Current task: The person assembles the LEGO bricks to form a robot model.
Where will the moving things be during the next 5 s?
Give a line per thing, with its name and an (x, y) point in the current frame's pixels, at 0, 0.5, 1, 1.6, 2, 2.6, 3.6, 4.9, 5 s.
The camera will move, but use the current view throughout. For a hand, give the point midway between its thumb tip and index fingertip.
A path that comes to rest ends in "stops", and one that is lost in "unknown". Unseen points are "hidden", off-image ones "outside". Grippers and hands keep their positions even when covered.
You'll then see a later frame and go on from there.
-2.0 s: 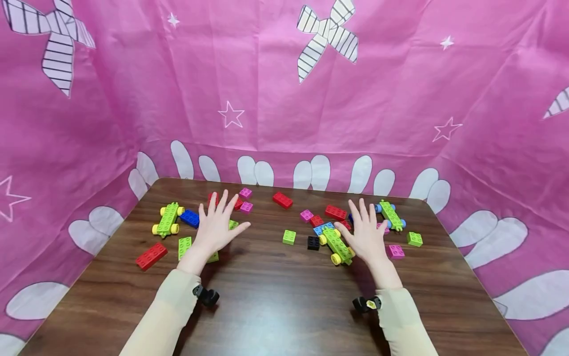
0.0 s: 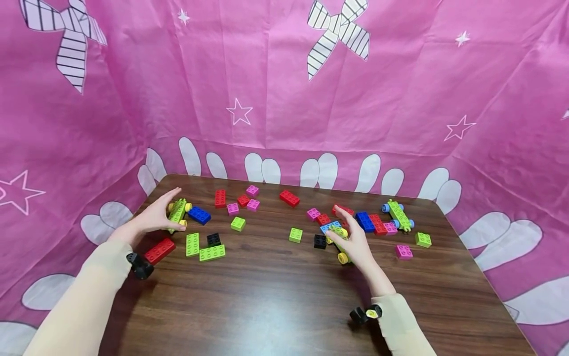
green LEGO car base with yellow wheels: (177, 214) (177, 214) (177, 213) (177, 213) (172, 209) (182, 199) (249, 215) (281, 259) (281, 261)
left hand: (185, 209) (183, 213) (182, 216) (182, 216) (177, 211) (187, 201) (259, 216) (289, 265) (290, 267)
right hand: (338, 221) (332, 223) (329, 225) (327, 227) (325, 228) (317, 228) (296, 239) (291, 263) (291, 265)

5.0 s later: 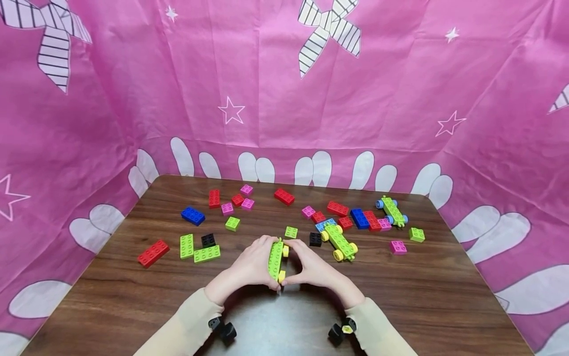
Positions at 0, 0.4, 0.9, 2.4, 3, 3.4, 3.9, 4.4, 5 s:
right hand: (287, 264) (287, 269) (287, 271) (287, 272) (294, 251) (307, 229) (314, 213) stops

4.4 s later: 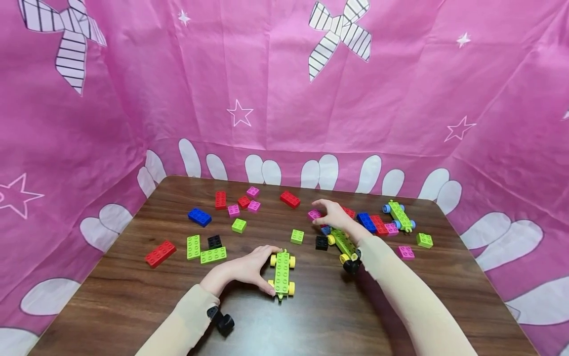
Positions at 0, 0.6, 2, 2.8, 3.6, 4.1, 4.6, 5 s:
small pink square LEGO brick: (314, 215) (314, 215) (309, 213) (297, 224) (287, 248) (284, 257) stops
right hand: (319, 214) (318, 216) (313, 215) (300, 227) (288, 252) (286, 260) stops

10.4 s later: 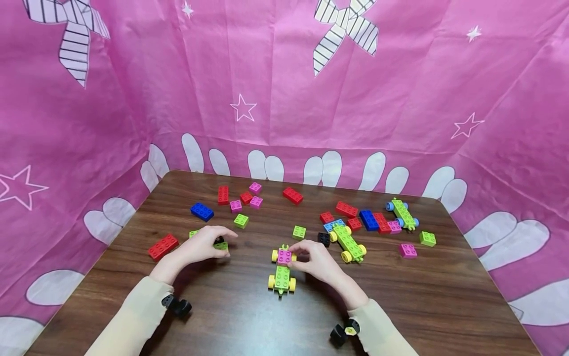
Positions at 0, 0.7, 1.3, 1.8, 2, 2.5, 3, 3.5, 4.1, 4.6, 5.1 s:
flat lime green rectangular LEGO plate: (220, 246) (217, 250) (221, 251) (227, 253) (227, 251) (228, 252) (233, 254) (241, 255) (248, 252) stops
left hand: (237, 248) (228, 252) (231, 251) (239, 252) (240, 252) (239, 254) (243, 255) (254, 254) (262, 252) (258, 253) (256, 255)

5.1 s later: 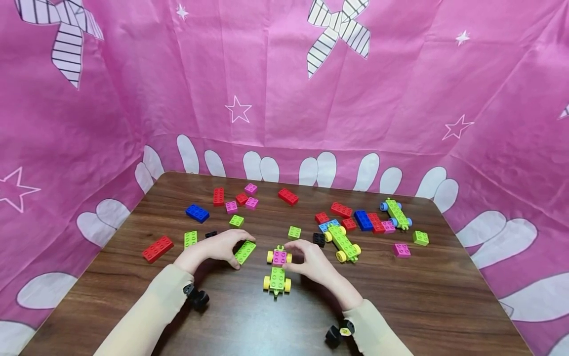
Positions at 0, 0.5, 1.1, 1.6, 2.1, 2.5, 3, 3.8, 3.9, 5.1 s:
flat lime green rectangular LEGO plate: (244, 252) (244, 252) (253, 247) (267, 245) (277, 253) (279, 256) stops
left hand: (251, 256) (250, 256) (261, 250) (275, 246) (286, 256) (287, 259) stops

